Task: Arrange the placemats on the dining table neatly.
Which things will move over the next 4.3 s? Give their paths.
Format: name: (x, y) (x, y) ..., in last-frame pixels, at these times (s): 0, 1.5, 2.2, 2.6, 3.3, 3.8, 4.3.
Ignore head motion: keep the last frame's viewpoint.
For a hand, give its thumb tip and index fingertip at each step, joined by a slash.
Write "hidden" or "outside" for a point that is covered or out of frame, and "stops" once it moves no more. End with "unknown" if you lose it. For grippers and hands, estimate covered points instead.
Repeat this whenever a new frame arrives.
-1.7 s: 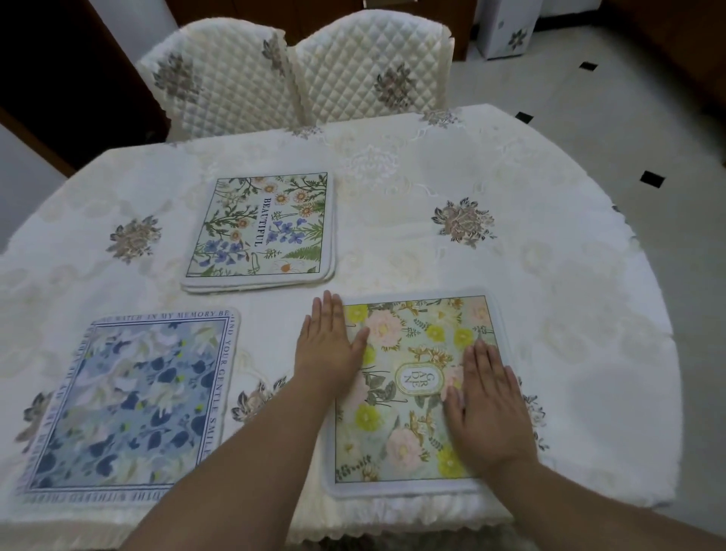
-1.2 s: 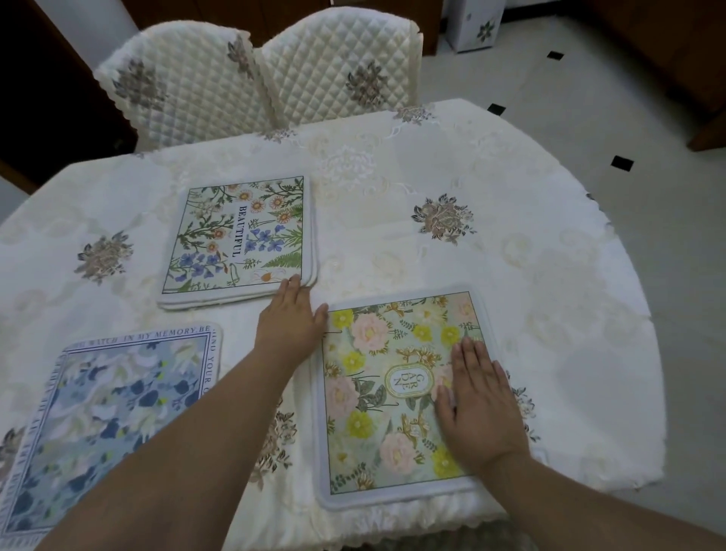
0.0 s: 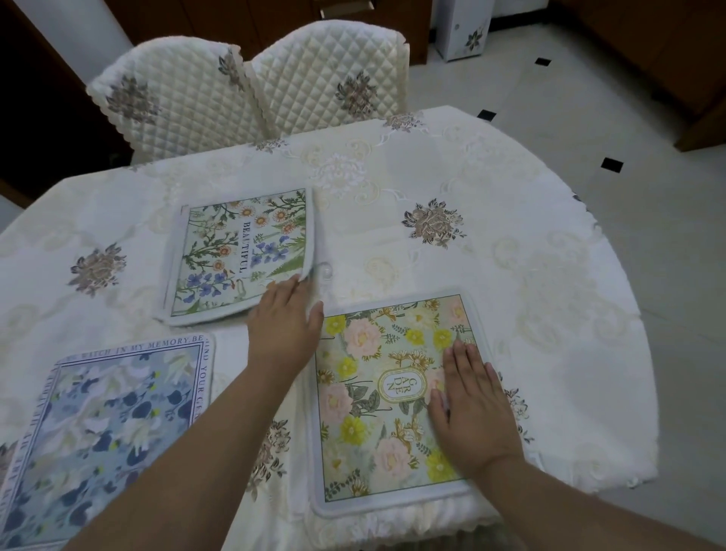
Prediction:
daisy and blue flower BEAUTIFUL placemat: (242, 252) (567, 409) outside outside outside outside outside
left hand: (316, 303)/(301, 282) (425, 435)/(433, 364) (547, 397)/(561, 290) (646, 371)/(665, 271) outside outside outside
right hand: (439, 391)/(454, 350) (677, 454)/(650, 364) outside outside outside outside outside

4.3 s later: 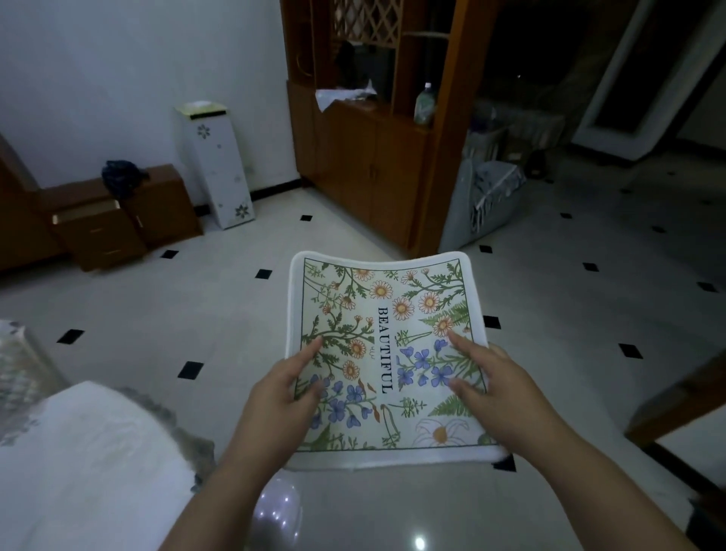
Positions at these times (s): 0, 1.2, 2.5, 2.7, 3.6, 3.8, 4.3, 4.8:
daisy and blue flower BEAUTIFUL placemat: (387, 354) (291, 209) (87, 161) (66, 152) outside outside outside outside
left hand: (323, 377)/(321, 333) (266, 242)/(248, 216) (68, 182)/(41, 163) (51, 172)/(23, 155) outside outside outside outside
right hand: (451, 375)/(450, 327) (326, 209)/(311, 190) (126, 163)/(107, 153) (103, 154)/(81, 144) outside outside outside outside

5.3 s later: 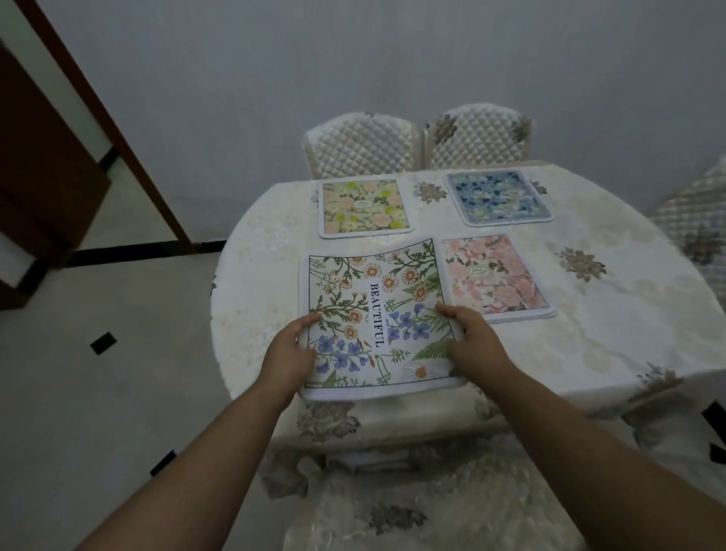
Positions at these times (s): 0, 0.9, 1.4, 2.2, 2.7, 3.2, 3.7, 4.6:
daisy and blue flower BEAUTIFUL placemat: (378, 319) (364, 338) stops
left hand: (306, 352)/(320, 316) (299, 374)/(310, 356) (301, 374)/(311, 356) (357, 360)/(348, 334) (341, 311)/(328, 292) (328, 311)/(303, 298) (363, 347)/(353, 321) (365, 346)/(354, 320)
right hand: (457, 346)/(439, 308) (426, 370)/(422, 347) (382, 377)/(389, 345) (419, 372)/(421, 344) (419, 373)/(422, 345) (417, 373)/(420, 345) (419, 373)/(420, 348) (377, 301)/(388, 280)

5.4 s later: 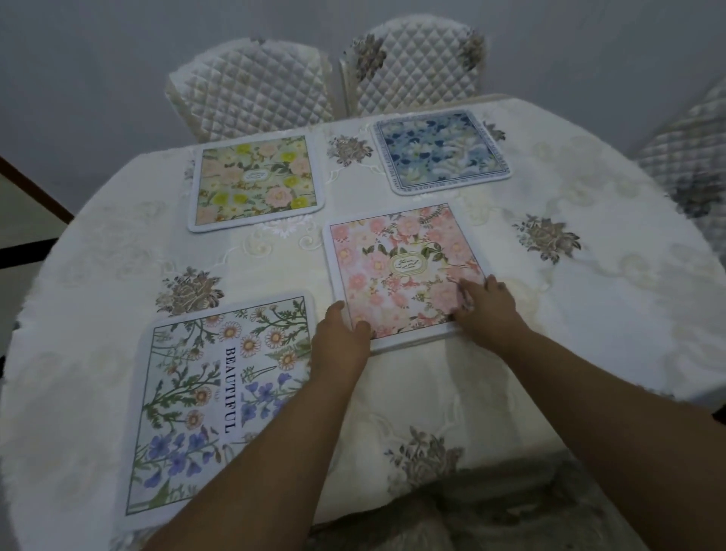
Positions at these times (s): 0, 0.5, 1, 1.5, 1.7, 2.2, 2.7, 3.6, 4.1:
pink floral placemat: (407, 266) (408, 302) (451, 339) hidden hidden hidden hidden hidden hidden
left hand: (364, 320)/(341, 301) (360, 331)/(357, 297) (305, 376)/(328, 303) unknown
right hand: (456, 309)/(466, 280) (479, 320)/(472, 299) (557, 408)/(563, 344) unknown

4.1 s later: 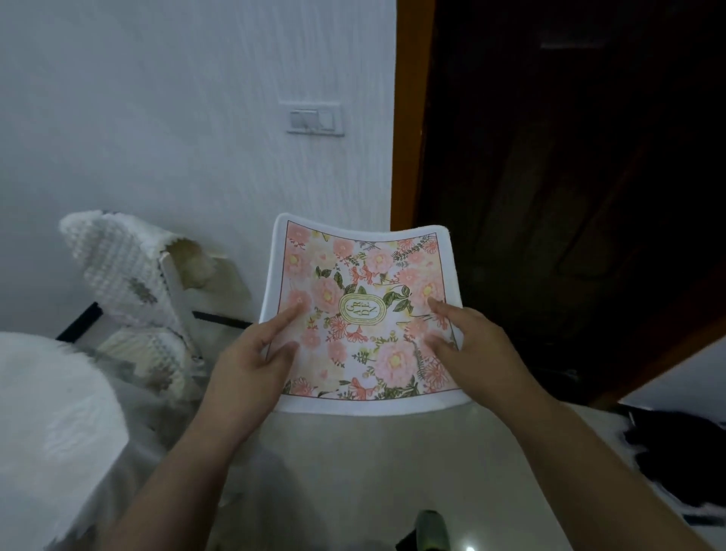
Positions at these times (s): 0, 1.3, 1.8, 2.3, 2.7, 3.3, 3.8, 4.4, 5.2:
pink floral placemat: (363, 309) (155, 210) (60, 229) outside outside outside outside outside outside
left hand: (293, 340)/(304, 302) (115, 244)/(107, 220) (36, 267)/(12, 252) (13, 328)/outside outside (25, 390)/(19, 404) (30, 391)/(2, 410) (17, 401)/(1, 416) (25, 398)/outside
right hand: (430, 332)/(433, 292) (211, 205)/(203, 187) (113, 210)/(94, 201) (16, 255)/outside outside outside outside (4, 364)/outside (7, 373)/outside

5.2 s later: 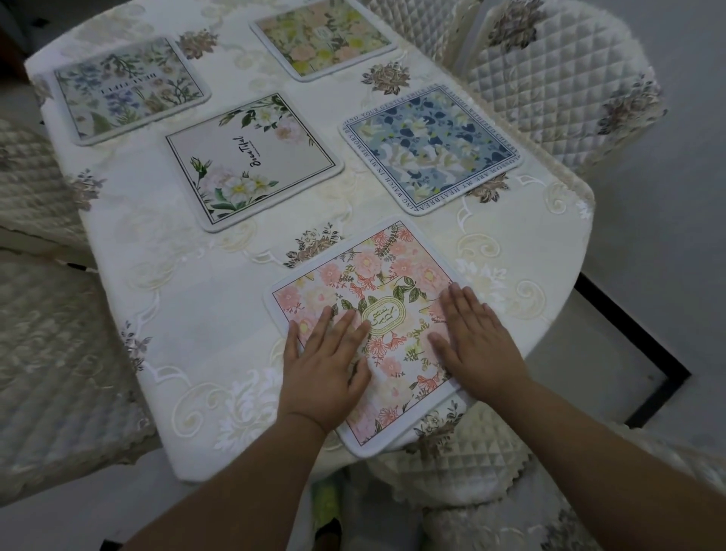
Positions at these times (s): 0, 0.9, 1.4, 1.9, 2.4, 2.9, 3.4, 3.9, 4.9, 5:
white placemat with script lettering and corner flowers: (253, 156) (253, 156) (253, 156) (253, 156) (253, 156) (253, 156) (256, 157) (268, 180) (340, 257) (321, 261)
left hand: (363, 356)/(365, 319) (360, 347)/(354, 311) (365, 316)/(344, 279) (337, 341)/(308, 302) (354, 388)/(328, 342) (259, 249)/(243, 233) (243, 239)/(227, 222) (287, 261)/(282, 227) (211, 329)/(216, 307) (174, 346)/(168, 306)
right hand: (437, 332)/(450, 291) (401, 246)/(417, 218) (419, 306)/(437, 270) (419, 305)/(437, 269) (419, 305)/(437, 269) (420, 305)/(436, 268) (422, 307)/(436, 270) (422, 308)/(434, 271) (423, 333)/(416, 260) (411, 351)/(399, 270)

